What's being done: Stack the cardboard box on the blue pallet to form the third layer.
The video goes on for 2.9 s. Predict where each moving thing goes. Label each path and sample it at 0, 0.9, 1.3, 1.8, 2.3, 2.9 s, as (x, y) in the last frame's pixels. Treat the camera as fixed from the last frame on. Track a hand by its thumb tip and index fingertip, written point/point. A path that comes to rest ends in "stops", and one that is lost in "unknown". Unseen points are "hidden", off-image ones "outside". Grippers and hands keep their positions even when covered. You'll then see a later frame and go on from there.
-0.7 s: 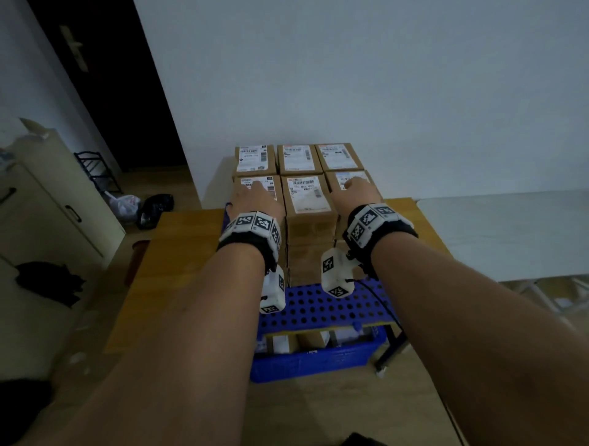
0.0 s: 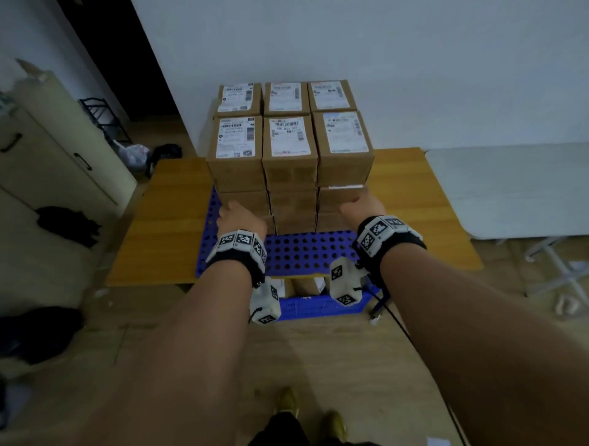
left hand: (251, 223)/(229, 204) (244, 220)/(210, 206) (240, 224)/(213, 204) (243, 231)/(220, 216) (242, 230)/(227, 220) (248, 228)/(224, 221)
right hand: (348, 210)/(347, 213) (347, 210)/(365, 198) (350, 209)/(363, 197) (345, 219)/(358, 210) (340, 222)/(355, 216) (334, 223)/(345, 220)

